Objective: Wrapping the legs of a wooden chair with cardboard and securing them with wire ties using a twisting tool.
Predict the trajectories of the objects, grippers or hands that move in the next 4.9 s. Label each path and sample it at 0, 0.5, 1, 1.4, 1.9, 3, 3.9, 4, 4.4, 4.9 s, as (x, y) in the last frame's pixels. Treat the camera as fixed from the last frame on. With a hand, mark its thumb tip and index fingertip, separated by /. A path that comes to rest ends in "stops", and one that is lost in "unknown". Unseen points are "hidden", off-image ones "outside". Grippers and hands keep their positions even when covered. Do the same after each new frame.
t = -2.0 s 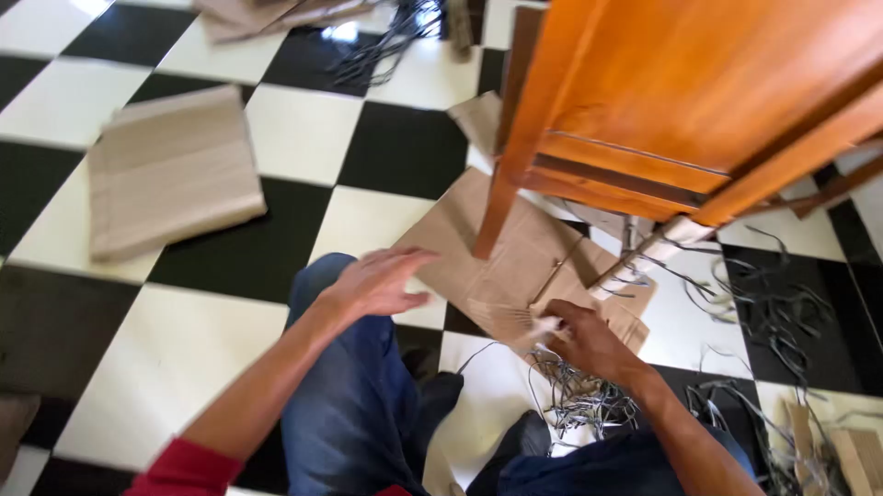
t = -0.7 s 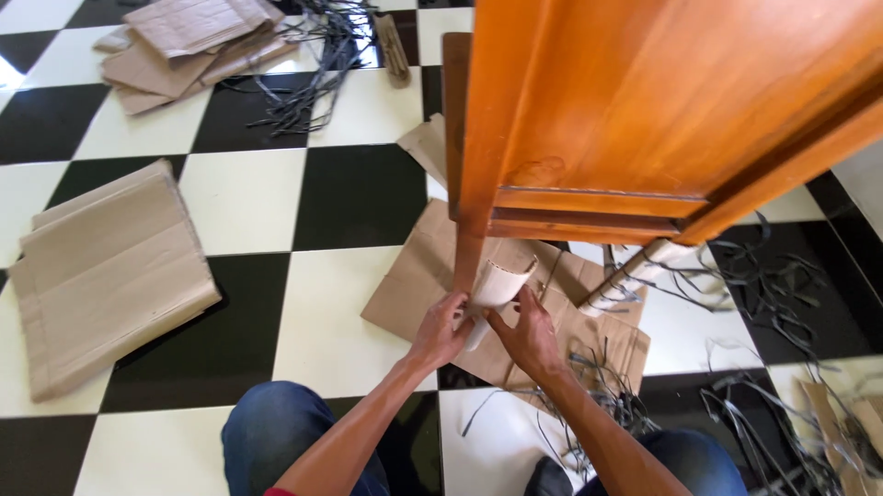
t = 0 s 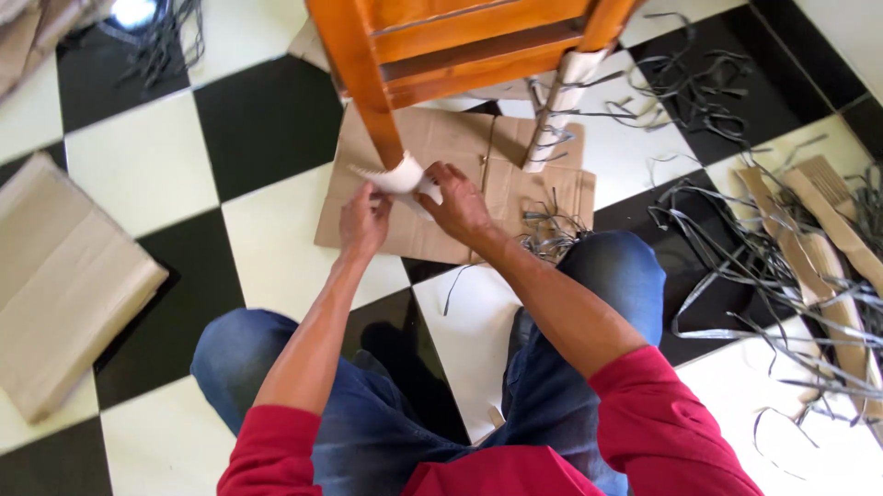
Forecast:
curled cardboard sleeve: (400, 182) (402, 195) (410, 209) (409, 175) (412, 170) (429, 161) (407, 168) (403, 169) (392, 178) (371, 172)
left hand: (391, 198)/(383, 193) (389, 205)/(390, 199) (407, 206)/(397, 207) (406, 187)/(395, 171) (407, 169)/(398, 148) (429, 167)/(400, 140) (420, 166)/(359, 141) (425, 164)/(361, 140) (394, 168)/(365, 145) (371, 161)/(340, 157)
right hand: (421, 199)/(428, 176) (429, 193)/(434, 158) (432, 197)/(434, 179) (421, 168)/(433, 155) (423, 156)/(437, 151) (431, 155)/(440, 145) (495, 130)/(491, 118) (498, 126)/(497, 116) (511, 133)/(506, 119) (531, 131)/(524, 119)

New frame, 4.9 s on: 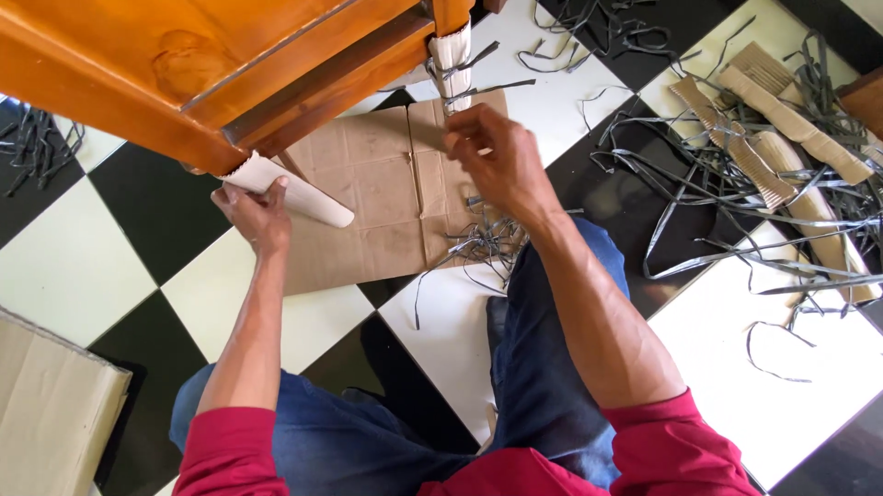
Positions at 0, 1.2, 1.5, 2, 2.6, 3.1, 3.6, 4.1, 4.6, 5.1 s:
curled cardboard sleeve: (292, 192) (334, 201) (360, 180) (341, 186) (347, 187) (330, 194) stops
left hand: (289, 178)/(248, 182) (324, 179)/(302, 175) (365, 165)/(324, 154) (341, 173)/(313, 161) (342, 174)/(315, 164) (317, 184)/(289, 180) (318, 186)/(291, 185) (324, 180)/(298, 169) stops
right hand: (458, 139)/(448, 124) (486, 166)/(490, 167) (448, 147)/(455, 145) (451, 136)/(458, 135) (450, 144)/(452, 146) (458, 147)/(460, 154) (508, 137)/(506, 142) (489, 161)/(490, 163) (493, 166)/(493, 169) (483, 164)/(494, 165)

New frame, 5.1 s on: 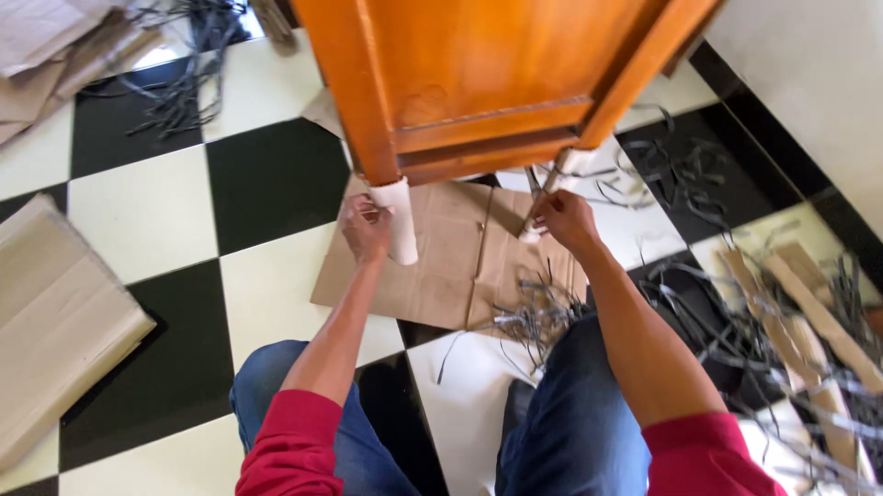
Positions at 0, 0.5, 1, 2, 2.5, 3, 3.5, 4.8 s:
curled cardboard sleeve: (397, 220) (406, 221) (388, 232) (383, 210) stops
dark gray tie strip: hidden hidden hidden (558, 274) (591, 216) (457, 270) (422, 233) (370, 194)
left hand: (388, 210)/(371, 198) (405, 212)/(375, 195) (371, 241)/(346, 229) (355, 324)/(321, 302) (377, 311)/(364, 286) (436, 280)/(433, 289) (368, 234)/(363, 226) (372, 199)/(379, 198)
right hand: (530, 207)/(535, 211) (511, 214)/(510, 214) (547, 169)/(542, 171) (541, 282)/(539, 286) (601, 225)/(590, 228) (493, 278)/(495, 286) (469, 228)/(471, 234) (388, 198)/(394, 199)

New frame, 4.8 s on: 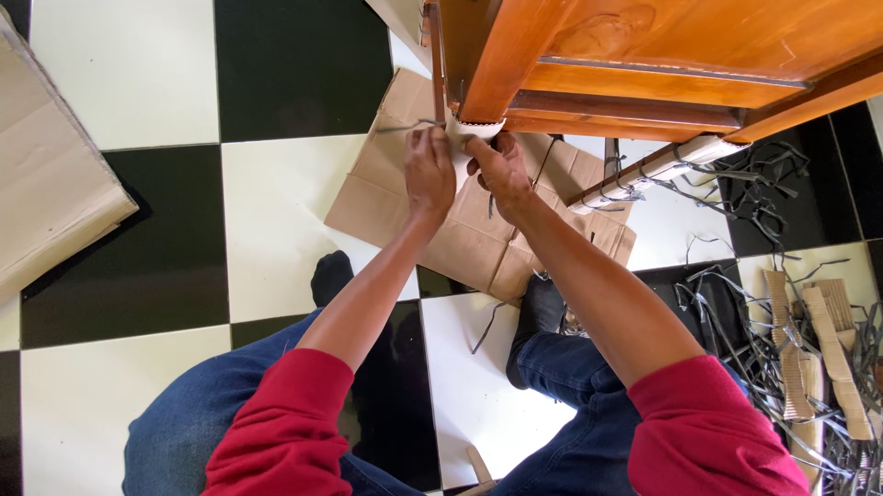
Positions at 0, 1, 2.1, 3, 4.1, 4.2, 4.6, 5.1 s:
dark gray tie strip: (439, 127) (404, 144) (453, 148) (418, 160) (459, 145) (459, 147) (471, 144) (478, 145)
left hand: (439, 134)/(447, 133) (409, 129)/(409, 125) (458, 167)/(457, 170) (420, 167)/(413, 150) (439, 160)/(453, 152) (441, 155)/(455, 151) (452, 153)/(466, 147) (457, 154)/(474, 147)
right hand: (462, 142)/(466, 145) (469, 147)/(478, 157) (459, 156)/(457, 151) (423, 161)/(423, 162) (471, 142)/(467, 144) (470, 146)/(466, 148) (483, 130)/(480, 139) (486, 137)/(491, 133)

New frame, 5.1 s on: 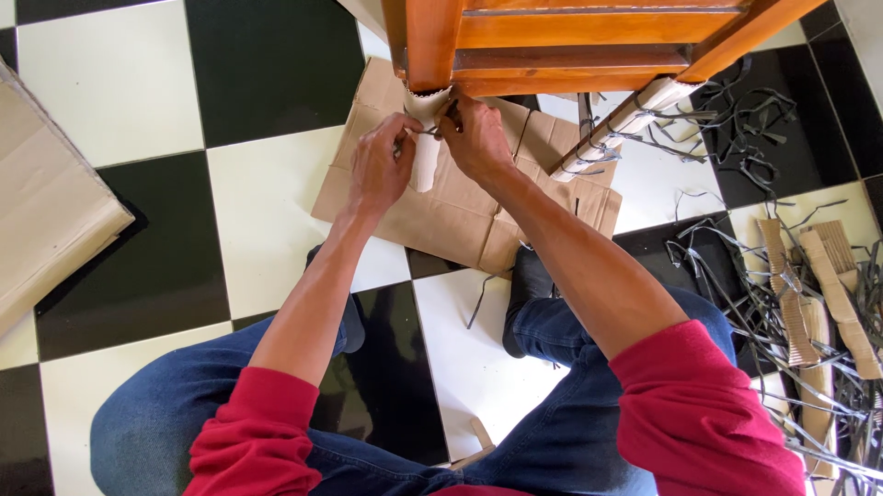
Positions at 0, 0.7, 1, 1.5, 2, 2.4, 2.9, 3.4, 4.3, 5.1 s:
dark gray tie strip: (429, 131) (432, 143) (421, 144) (421, 144) (427, 133) (428, 144) stops
left hand: (408, 140)/(422, 132) (425, 156)/(431, 148) (419, 154)/(418, 160) (407, 151)/(408, 148) (383, 131)/(386, 141) (373, 130)/(379, 142) (373, 126)/(377, 137) (403, 137)/(398, 141) (410, 151)/(412, 149) (412, 153)/(408, 154)
right hand: (437, 123)/(442, 120) (433, 124)/(440, 124) (439, 152)/(436, 162) (440, 144)/(437, 151) (478, 127)/(472, 129) (483, 129)/(478, 132) (444, 148)/(436, 155) (448, 152)/(446, 150) (426, 175)/(419, 176) (422, 156)/(418, 163)

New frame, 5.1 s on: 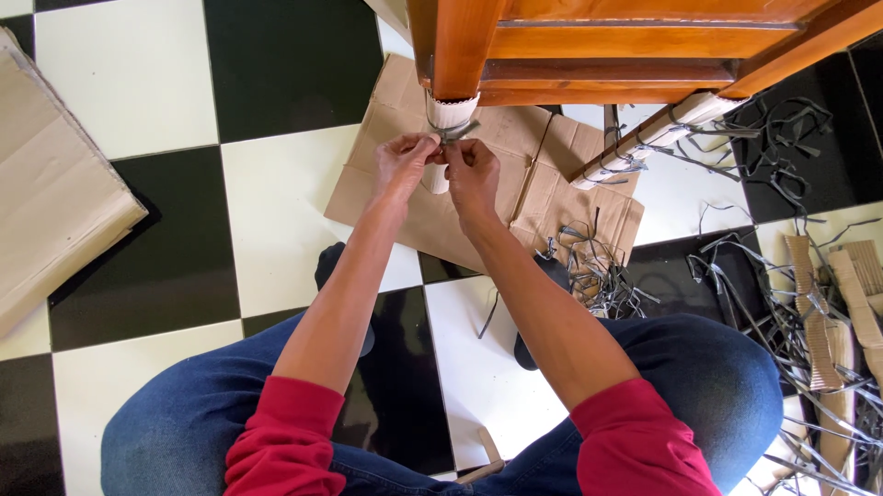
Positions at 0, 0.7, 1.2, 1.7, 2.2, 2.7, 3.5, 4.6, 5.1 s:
dark gray tie strip: hidden hidden hidden hidden hidden hidden (621, 213) (493, 119) hidden
left hand: (438, 141)/(434, 142) (438, 141)/(441, 134) (410, 132)/(413, 129) (298, 180)/(298, 162) (279, 250)/(272, 239) (271, 246)/(263, 234) (256, 249)/(244, 239) (396, 110)/(397, 94) (412, 107)/(413, 116)
right hand: (449, 145)/(444, 152) (448, 134)/(445, 145) (457, 135)/(452, 145) (502, 135)/(500, 137) (600, 276)/(608, 268) (689, 206)/(671, 189) (633, 206)/(635, 206) (500, 122)/(504, 117) (473, 120)/(473, 121)

